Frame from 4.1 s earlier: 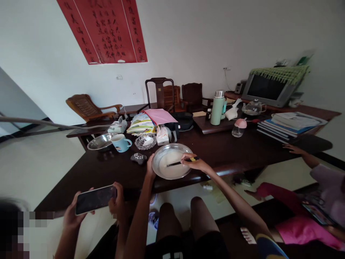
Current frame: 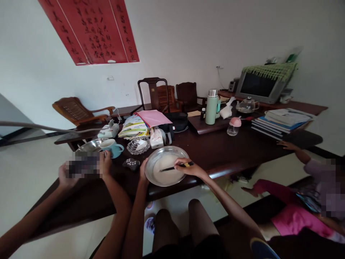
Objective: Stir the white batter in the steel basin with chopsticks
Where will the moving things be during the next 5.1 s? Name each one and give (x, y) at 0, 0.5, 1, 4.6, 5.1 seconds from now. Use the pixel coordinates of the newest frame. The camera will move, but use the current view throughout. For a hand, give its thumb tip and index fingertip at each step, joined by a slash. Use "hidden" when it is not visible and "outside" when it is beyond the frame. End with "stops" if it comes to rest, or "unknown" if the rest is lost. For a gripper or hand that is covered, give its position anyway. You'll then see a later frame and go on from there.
dark chopsticks with yellow band: (176, 167) (180, 168) (183, 162) (192, 162) (179, 161)
left hand: (149, 157)/(151, 159) (149, 155)/(152, 152) (154, 152)/(157, 147) unknown
right hand: (177, 166)/(176, 168) (179, 167)/(178, 168) (182, 164)/(182, 165) (190, 161)/(190, 164) (177, 160)/(176, 162)

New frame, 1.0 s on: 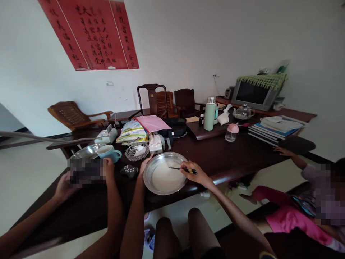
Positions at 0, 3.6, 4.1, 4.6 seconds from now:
dark chopsticks with yellow band: (183, 169) (192, 169) (178, 167) (183, 176)
right hand: (182, 171)/(182, 172) (189, 168)/(190, 170) (176, 166)/(176, 169) (179, 175)/(180, 177)

